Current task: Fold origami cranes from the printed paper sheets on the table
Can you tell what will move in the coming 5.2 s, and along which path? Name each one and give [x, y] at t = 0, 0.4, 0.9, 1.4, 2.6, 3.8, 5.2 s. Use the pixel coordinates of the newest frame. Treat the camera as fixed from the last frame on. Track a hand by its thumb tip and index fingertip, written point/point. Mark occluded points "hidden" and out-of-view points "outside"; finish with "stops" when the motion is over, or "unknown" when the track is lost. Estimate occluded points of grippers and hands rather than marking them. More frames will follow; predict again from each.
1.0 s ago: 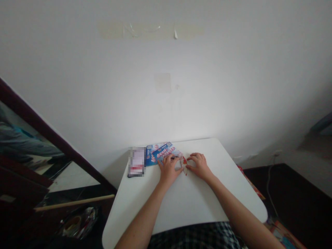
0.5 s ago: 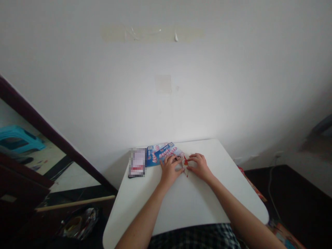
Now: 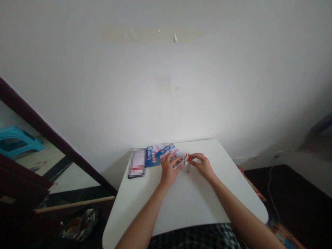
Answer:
red and white origami crane: [188, 162] [190, 162] [188, 166] [187, 164] [186, 164] [187, 167] [187, 172]
left hand: [181, 165]/[181, 158] [180, 164]/[180, 159] [184, 167]/[185, 164] [184, 165]/[185, 165] [183, 165]/[184, 165] [184, 163]/[185, 162] [184, 168]/[184, 167]
right hand: [190, 160]/[190, 158] [192, 158]/[191, 159] [190, 162]/[188, 162] [188, 162]/[188, 161] [187, 164]/[186, 164] [188, 164]/[188, 164] [187, 165]/[187, 166]

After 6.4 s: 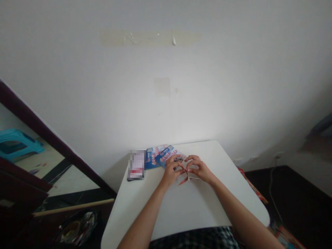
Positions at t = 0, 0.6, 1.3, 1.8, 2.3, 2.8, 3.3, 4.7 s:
red and white origami crane: [187, 174] [186, 167] [185, 167] [186, 167] [185, 168] stops
right hand: [186, 171]/[187, 171] [189, 165]/[188, 165] [187, 164]/[187, 162] [187, 165]/[187, 165] [187, 165]/[185, 166] [186, 166]/[186, 168] [184, 167]/[186, 169] [184, 166]/[185, 166]

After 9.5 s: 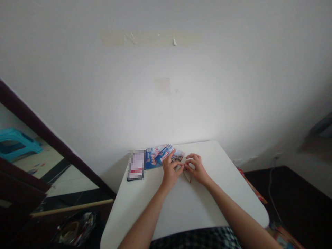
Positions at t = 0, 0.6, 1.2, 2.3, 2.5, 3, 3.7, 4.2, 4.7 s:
red and white origami crane: [186, 167] [185, 167] [186, 167] [182, 164] [184, 161] [185, 162] [185, 167] stops
left hand: [182, 166]/[183, 166] [182, 165]/[182, 165] [181, 165]/[182, 165] [177, 161]/[177, 163] [177, 161]/[177, 162] [176, 161]/[176, 158] [179, 166]/[179, 166] [181, 167]/[180, 167] [182, 168]/[181, 170]
right hand: [185, 165]/[185, 166] [186, 164]/[186, 166] [186, 164]/[185, 165] [183, 167]/[185, 170] [187, 163]/[187, 166] [190, 164]/[189, 168] [189, 167]/[190, 171] [187, 167]/[189, 169] [185, 167]/[186, 169]

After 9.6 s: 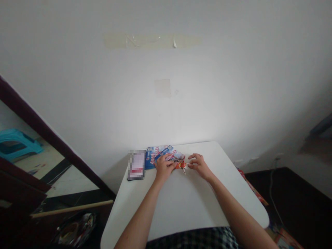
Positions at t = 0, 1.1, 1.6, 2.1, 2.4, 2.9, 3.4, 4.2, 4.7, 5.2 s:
red and white origami crane: [183, 165] [184, 167] [183, 167] [183, 166] [189, 158] [203, 151] [207, 150] [213, 149] stops
right hand: [187, 165]/[189, 167] [188, 167]/[189, 167] [189, 172]/[187, 165] [189, 170]/[187, 167] [194, 162]/[193, 160] [205, 155]/[204, 154] unknown

